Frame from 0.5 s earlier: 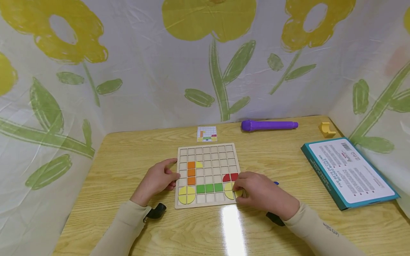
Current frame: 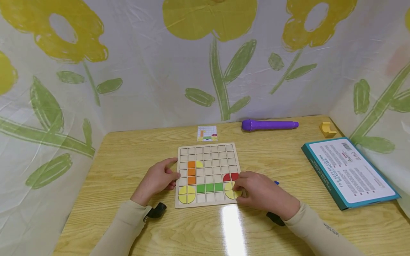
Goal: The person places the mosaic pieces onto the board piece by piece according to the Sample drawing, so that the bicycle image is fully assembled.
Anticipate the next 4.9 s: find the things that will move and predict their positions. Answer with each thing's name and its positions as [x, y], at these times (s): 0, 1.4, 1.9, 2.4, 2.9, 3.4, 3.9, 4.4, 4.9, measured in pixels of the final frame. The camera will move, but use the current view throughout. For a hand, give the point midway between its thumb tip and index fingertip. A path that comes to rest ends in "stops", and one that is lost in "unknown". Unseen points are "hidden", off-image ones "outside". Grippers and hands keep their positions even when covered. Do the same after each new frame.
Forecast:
small blue mosaic piece: [277, 183] [274, 185] [275, 183] [268, 181] [259, 180] [229, 184] [210, 192] stops
right hand: [232, 194] [267, 188] [270, 187] [261, 183] [252, 181] [224, 185] [208, 192] stops

